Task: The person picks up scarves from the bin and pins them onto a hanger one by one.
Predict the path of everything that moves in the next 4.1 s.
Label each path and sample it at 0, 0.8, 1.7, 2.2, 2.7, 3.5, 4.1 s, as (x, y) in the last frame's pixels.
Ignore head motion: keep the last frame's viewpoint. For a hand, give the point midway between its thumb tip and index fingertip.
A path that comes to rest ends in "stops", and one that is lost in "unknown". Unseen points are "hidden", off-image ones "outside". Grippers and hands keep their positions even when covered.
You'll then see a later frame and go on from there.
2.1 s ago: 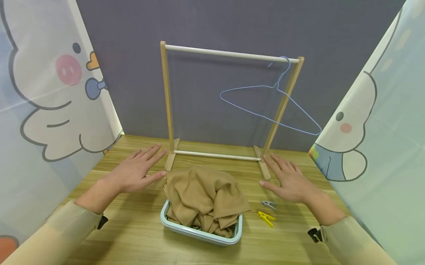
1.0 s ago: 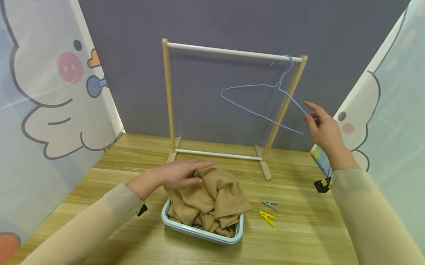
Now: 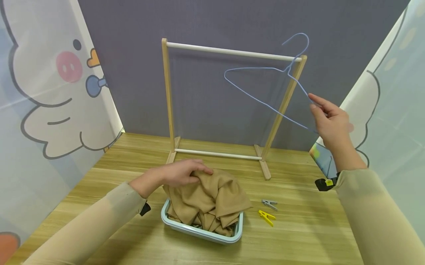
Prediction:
blue wire hanger: (281, 87) (250, 122) (224, 138) (220, 141) (220, 140) (215, 143) (217, 139)
tan fringed scarf: (207, 199) (207, 196) (212, 182) (211, 184) (211, 184) (210, 189) (212, 188)
left hand: (205, 180) (208, 170) (207, 135) (209, 141) (209, 152) (233, 158) (237, 171)
right hand: (316, 98) (286, 134) (258, 153) (254, 154) (254, 153) (250, 156) (254, 154)

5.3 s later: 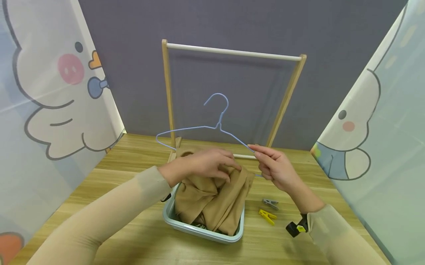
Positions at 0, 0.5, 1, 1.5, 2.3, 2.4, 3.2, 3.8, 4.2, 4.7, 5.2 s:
blue wire hanger: (214, 138) (212, 135) (219, 134) (224, 135) (223, 138) (223, 139) (223, 138) (227, 137) (225, 140) (229, 136) (226, 137)
left hand: (235, 177) (239, 170) (181, 160) (188, 158) (178, 149) (172, 157) (181, 146) (176, 173) (181, 150) (180, 152) (170, 146)
right hand: (254, 151) (252, 150) (259, 149) (263, 151) (263, 152) (264, 152) (264, 152) (268, 153) (265, 154) (270, 153) (268, 152)

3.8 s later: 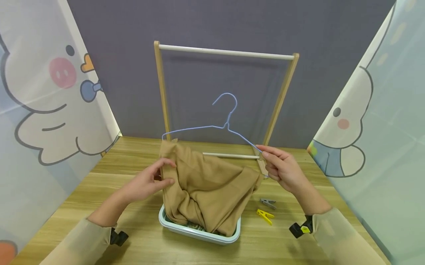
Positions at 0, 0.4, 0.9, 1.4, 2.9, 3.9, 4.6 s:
blue wire hanger: (221, 137) (219, 140) (223, 136) (220, 137) (210, 137) (206, 133) (205, 132)
left hand: (171, 175) (176, 152) (175, 153) (164, 148) (218, 138) (248, 152) (244, 165)
right hand: (262, 152) (260, 154) (264, 152) (262, 152) (250, 153) (248, 147) (249, 144)

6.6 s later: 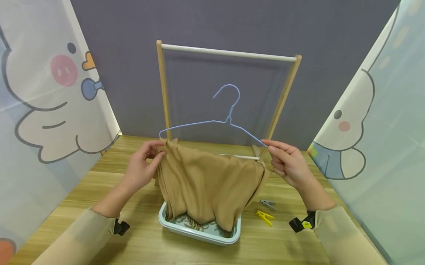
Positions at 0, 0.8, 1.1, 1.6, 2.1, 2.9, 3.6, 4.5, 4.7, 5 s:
blue wire hanger: (223, 132) (214, 131) (210, 129) (209, 128) (212, 125) (220, 128) (223, 126) (223, 125) stops
left hand: (160, 150) (235, 168) (255, 168) (259, 166) (256, 166) (193, 121) (180, 124) (179, 123) (177, 122) (175, 122)
right hand: (269, 146) (260, 143) (257, 139) (256, 138) (259, 137) (267, 140) (270, 137) (271, 139) (281, 139) (283, 167)

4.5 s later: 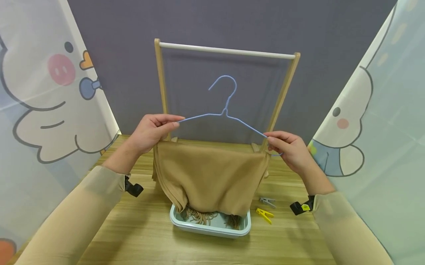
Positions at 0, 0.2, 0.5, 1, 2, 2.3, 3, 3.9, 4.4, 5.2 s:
grey clothespin: (268, 202) (268, 202) (268, 202) (268, 202) (272, 194) (273, 180) (241, 156) (190, 137) (177, 143) (176, 147)
left hand: (178, 122) (176, 121) (174, 121) (171, 121) (172, 122) (172, 122) (172, 122) (170, 124) (170, 126) (173, 127)
right hand: (270, 137) (280, 137) (282, 165) (274, 202) (278, 198) (280, 182) (247, 156) (190, 135) (176, 139) (172, 143)

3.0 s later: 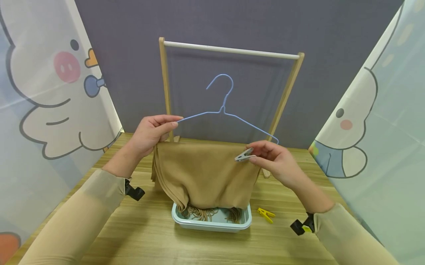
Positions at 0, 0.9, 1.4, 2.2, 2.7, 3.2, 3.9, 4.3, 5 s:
grey clothespin: (244, 155) (193, 136) (181, 142) (179, 145) stops
right hand: (250, 156) (193, 134) (179, 138) (175, 142) (210, 144) (262, 175) (272, 214) (271, 221) (276, 215)

